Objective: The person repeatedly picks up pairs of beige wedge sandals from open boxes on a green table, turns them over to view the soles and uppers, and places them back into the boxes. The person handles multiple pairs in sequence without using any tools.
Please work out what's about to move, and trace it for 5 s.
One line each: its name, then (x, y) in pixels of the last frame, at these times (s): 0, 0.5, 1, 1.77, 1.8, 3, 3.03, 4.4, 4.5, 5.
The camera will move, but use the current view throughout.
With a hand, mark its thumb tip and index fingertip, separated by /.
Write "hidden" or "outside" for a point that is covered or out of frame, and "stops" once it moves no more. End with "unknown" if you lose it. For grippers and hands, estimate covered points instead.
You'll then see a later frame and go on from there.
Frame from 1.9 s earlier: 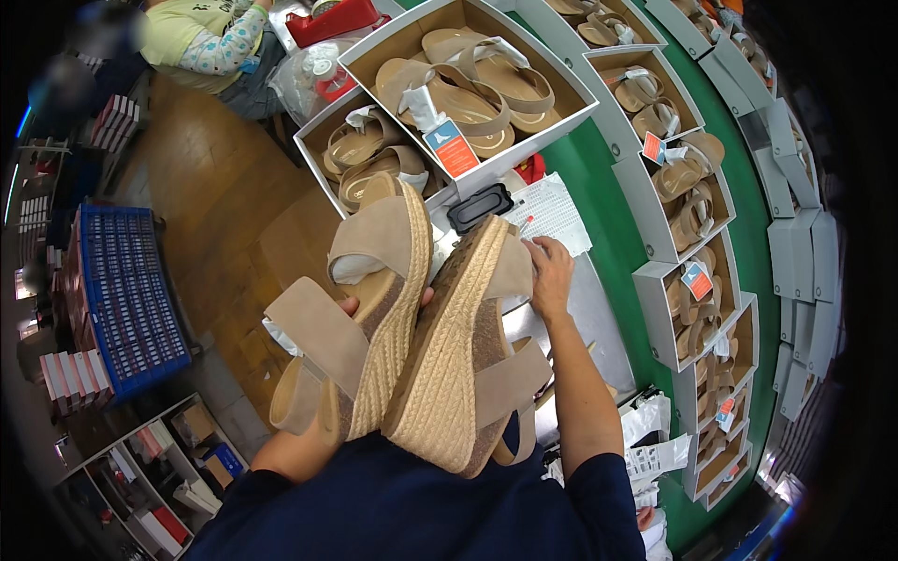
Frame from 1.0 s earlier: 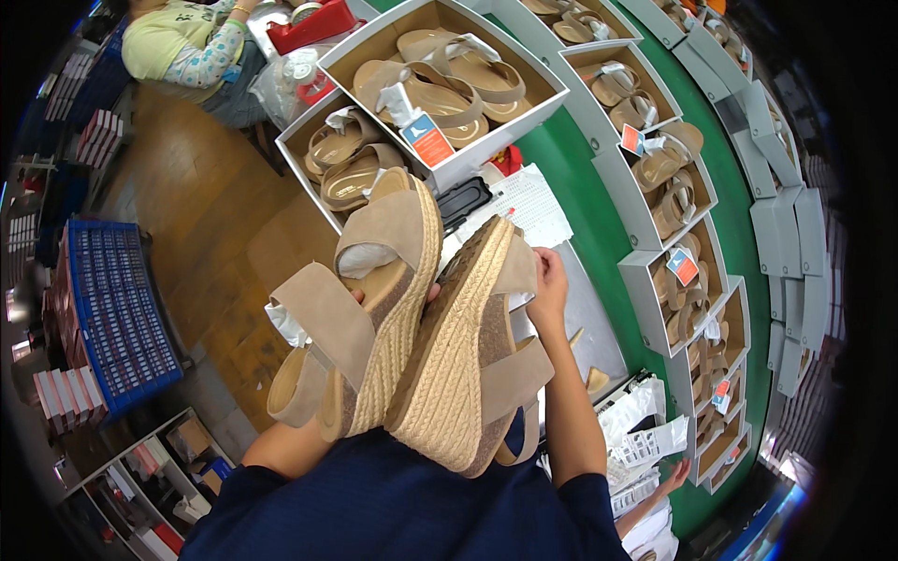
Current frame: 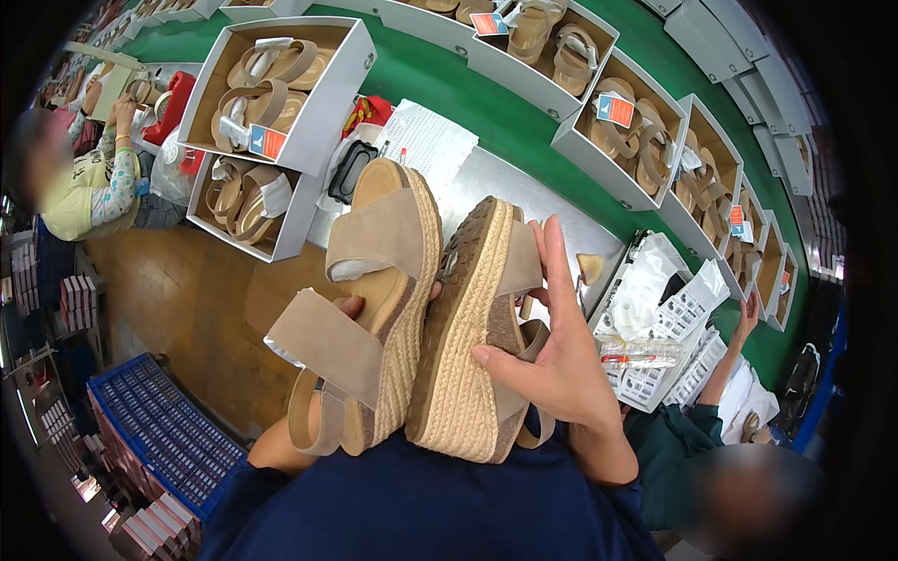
beige wedge sandal with hang tag: (368, 302) (373, 303) (371, 304) (383, 308) (383, 307) (371, 295) (371, 294) (386, 278) (381, 276) (341, 192)
beige wedge sandal: (474, 334) (475, 332) (473, 336) (486, 332) (486, 330) (475, 351) (475, 351) (494, 319) (492, 316) (512, 216)
left hand: (345, 297)/(416, 273) (342, 300)/(418, 267) (355, 285)/(422, 273) (350, 298)/(415, 249) (350, 298)/(415, 250) (351, 279)/(430, 273) (351, 279)/(430, 274) (351, 269)/(430, 245) (348, 257)/(431, 240) (286, 188)/(402, 122)
right hand: (485, 349)/(555, 220) (490, 351)/(559, 225) (491, 334)/(553, 222) (503, 335)/(583, 220) (504, 336)/(584, 221) (576, 294)/(581, 280) (573, 297)/(577, 282) (584, 259)/(595, 203) (623, 256)/(626, 214) (615, 261)/(613, 225)

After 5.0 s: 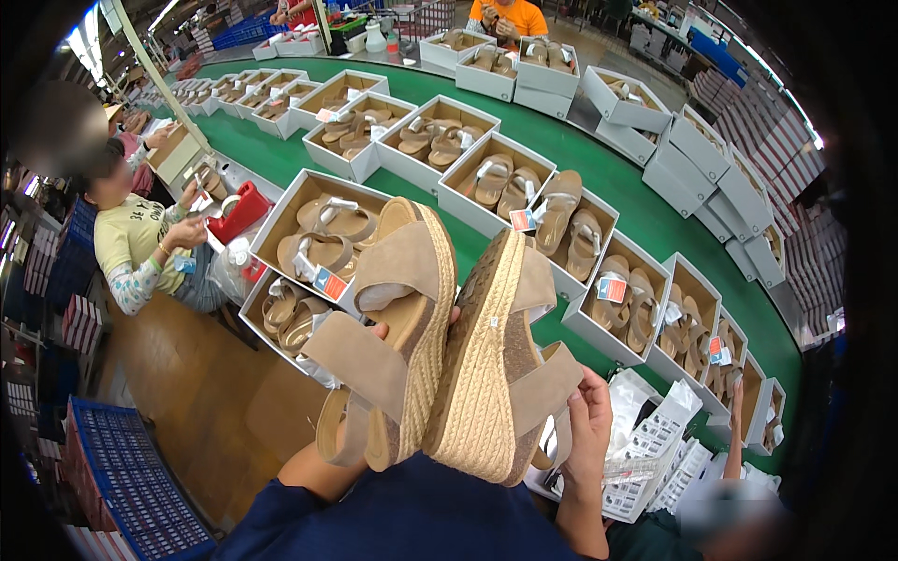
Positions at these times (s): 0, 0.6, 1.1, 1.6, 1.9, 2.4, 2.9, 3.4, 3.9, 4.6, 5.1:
beige wedge sandal with hang tag: (393, 334) (453, 338) (437, 375) (458, 355) (458, 355) (458, 355) (458, 355) (458, 355) hidden hidden (634, 373)
beige wedge sandal: (498, 362) (511, 363) (532, 378) (532, 378) (532, 378) (532, 378) (532, 378) (537, 387) (458, 345) (324, 364) (443, 384)
white shoe box: (747, 400) (747, 400) (747, 400) (747, 400) (746, 403) (766, 396) (710, 287) (405, 319) (444, 334) (356, 305) (478, 378)
left hand: (364, 324)/(436, 297) (451, 333)/(477, 336) (422, 367)/(423, 365) (504, 315)/(510, 299) (578, 331)/(593, 306) (578, 324)/(586, 294) (646, 380)/(648, 287) (367, 393)/(306, 325) (370, 387)/(374, 346) (279, 394)/(304, 373) (422, 401)/(418, 346)
right hand: (572, 390)/(573, 366) (532, 399)/(530, 383) (554, 389)/(559, 382) (729, 390)/(731, 388) (730, 399)/(731, 397) (761, 392)/(763, 393) (687, 329)/(696, 325) (524, 434)/(548, 406) (490, 444)/(498, 396) (475, 419)/(505, 379) (689, 331)/(677, 302)

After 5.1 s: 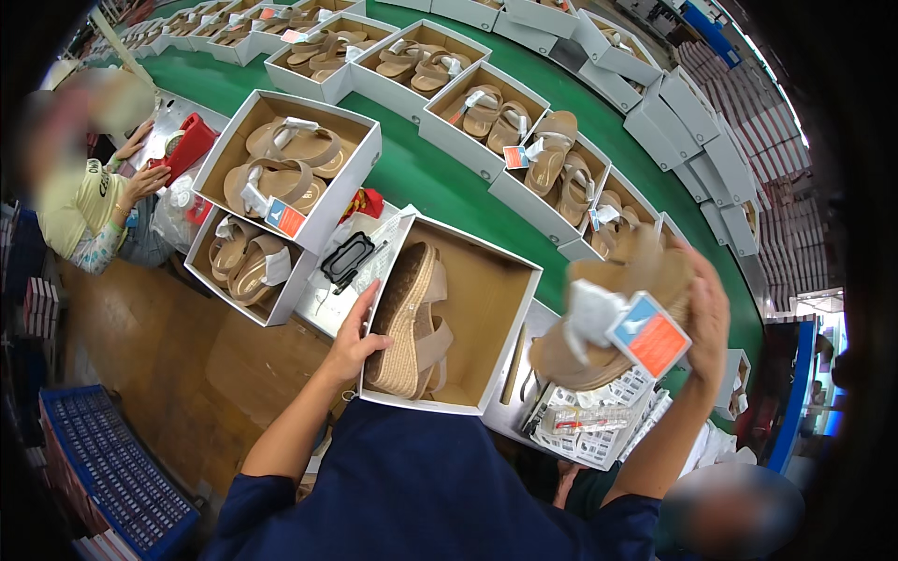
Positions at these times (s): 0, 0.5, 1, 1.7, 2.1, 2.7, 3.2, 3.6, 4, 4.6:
beige wedge sandal with hang tag: (617, 316) (441, 300) (412, 295) (490, 296) (475, 329) (490, 301) (406, 308) (435, 290) stops
beige wedge sandal: (407, 323) (381, 302) (352, 292) (428, 282) (423, 308) (422, 285) (364, 272) (364, 264) stops
white shoe box: (446, 316) (414, 298) (379, 291) (457, 290) (457, 313) (451, 287) (378, 290) (387, 276) stops
beige wedge sandal with hang tag: (696, 315) (696, 315) (696, 315) (696, 315) (696, 315) (696, 315) (696, 315) (696, 315) (717, 319) (569, 303)
beige wedge sandal: (707, 330) (707, 330) (707, 330) (707, 330) (707, 330) (707, 330) (707, 330) (707, 333) (732, 334) (653, 337)
left hand: (385, 343)/(377, 281) (346, 324)/(350, 277) (318, 301)/(331, 276) (385, 287)/(383, 263) (386, 310)/(381, 284) (386, 291)/(392, 286) (347, 251)/(347, 230) (530, 341)/(529, 332) (578, 314)/(586, 303) (578, 287)/(583, 290)
right hand: (679, 278)/(665, 246) (470, 338)/(490, 317) (430, 363)/(447, 319) (518, 347)/(515, 319) (519, 352)/(512, 322) (516, 352)/(521, 331) (653, 341)/(654, 335) (705, 344)/(707, 348) (723, 339)/(726, 342) (663, 358)/(637, 329)

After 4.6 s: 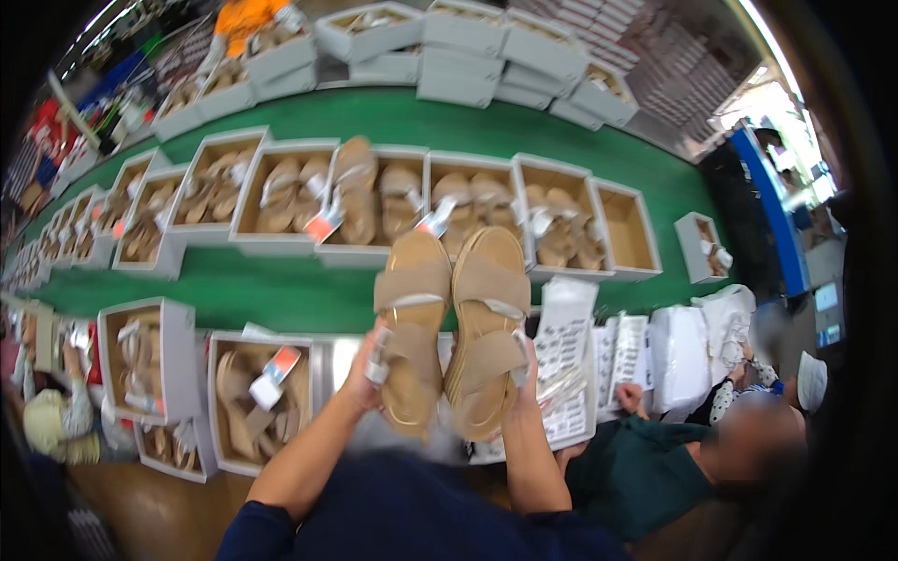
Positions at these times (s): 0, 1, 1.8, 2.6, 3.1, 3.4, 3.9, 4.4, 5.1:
beige wedge sandal with hang tag: (411, 330) (333, 442) (303, 398) (327, 336) (328, 342) (315, 391) (329, 402) (352, 444) (361, 448)
beige wedge sandal: (488, 330) (420, 436) (384, 417) (362, 385) (361, 399) (379, 399) (362, 430) stops
tan rubber cleaning block: (435, 371) (435, 371) (435, 371) (435, 371) (435, 371) (435, 371) (438, 362) (427, 455) (378, 483)
left hand: (383, 328)/(404, 318) (313, 447)/(351, 431) (277, 448)/(264, 385) (277, 396)/(309, 364) (286, 398)/(318, 370) (281, 418)/(313, 396) (284, 400)/(314, 393) (316, 433)/(351, 427) (327, 446)/(345, 428)
right hand: (525, 336)/(481, 321) (457, 409)/(394, 433) (440, 431)/(446, 358) (440, 389)/(397, 363) (433, 394)/(386, 373) (409, 402)/(381, 394) (431, 372)/(434, 356) (423, 444)/(445, 398) (377, 467)/(381, 459)

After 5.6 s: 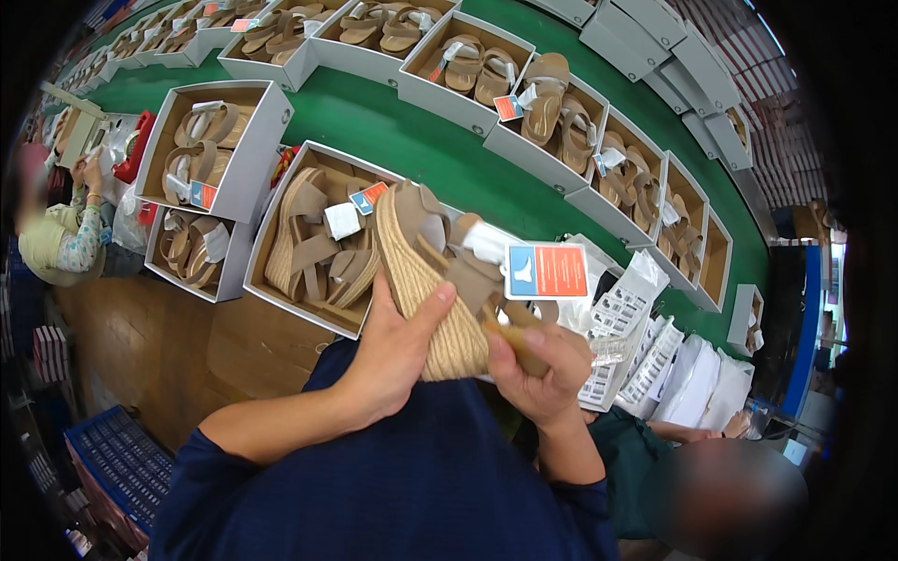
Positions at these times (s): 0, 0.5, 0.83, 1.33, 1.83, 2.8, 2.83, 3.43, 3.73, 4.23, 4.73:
beige wedge sandal with hang tag: (435, 288) (390, 257) (362, 233) (379, 242) (417, 228) (642, 260) (649, 266) (737, 261) (718, 261) (718, 277) (718, 277)
beige wedge sandal: (471, 290) (471, 290) (437, 270) (499, 273) (586, 258) (691, 345) (695, 348) (775, 261) (740, 242) (666, 421) (666, 421)
beige wedge sandal with hang tag: (672, 227) (672, 227) (672, 227) (672, 227) (672, 227) (672, 227) (672, 227) (672, 227) (672, 227) (672, 227) (745, 201)
beige wedge sandal: (689, 241) (689, 241) (689, 241) (689, 241) (689, 241) (689, 241) (689, 241) (689, 241) (689, 241) (697, 229) (789, 256)
left hand: (441, 278)/(422, 249) (396, 251)/(373, 219) (310, 220)/(391, 232) (356, 237)/(429, 255) (384, 254)/(367, 170) (562, 412)/(628, 365) (559, 424)/(624, 389) (523, 299)/(541, 267) (525, 259)/(533, 229) (517, 274)/(529, 240) (659, 183)/(645, 139)
right hand: (498, 329)/(535, 312) (497, 307)/(514, 287) (438, 306)/(466, 277) (533, 303)/(492, 279) (507, 321)/(582, 291) (556, 282)/(561, 268) (559, 281)/(564, 268) (749, 289)/(751, 289) (730, 266)/(731, 272) (689, 240)/(693, 241) (785, 333)/(792, 316)

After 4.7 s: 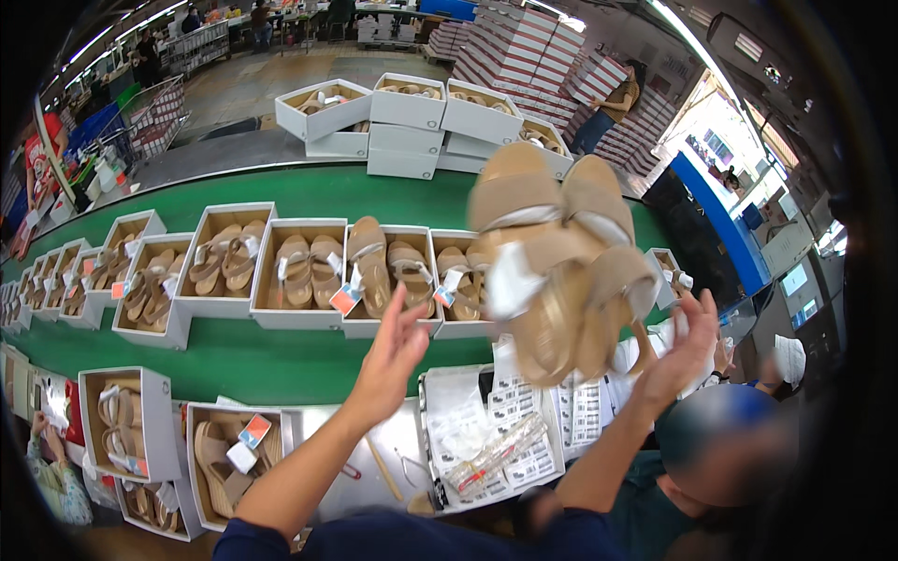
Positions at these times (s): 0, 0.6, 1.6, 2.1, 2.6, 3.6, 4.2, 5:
beige wedge sandal with hang tag: (262, 456) (262, 456) (262, 456) (262, 456) (260, 467) (367, 417) stops
beige wedge sandal: (217, 470) (217, 470) (217, 470) (217, 470) (207, 469) hidden hidden (299, 453)
white shoe box: (239, 463) (239, 463) (239, 463) (239, 463) (237, 464) (316, 437) stops
beige wedge sandal with hang tag: (526, 266) (291, 495) (274, 505) (238, 537) outside (236, 512) (246, 514) (331, 460)
beige wedge sandal: (606, 266) (369, 482) (354, 493) (306, 519) (194, 552) (285, 489) (302, 499) (372, 457)
left hand: (422, 334)/(407, 289) (267, 460)/(304, 452) (261, 483)/(294, 472) (229, 522)/(256, 507) (217, 522)/(241, 506) (215, 491)/(235, 474) (248, 516)/(270, 500) (246, 464)/(242, 457)
right hand: (659, 317)/(659, 292) (364, 458)/(333, 455) (356, 487)/(339, 476) (300, 499)/(296, 489) (286, 471)/(293, 440) (318, 478)/(306, 462) (337, 470)/(309, 476) (437, 481)/(424, 441)

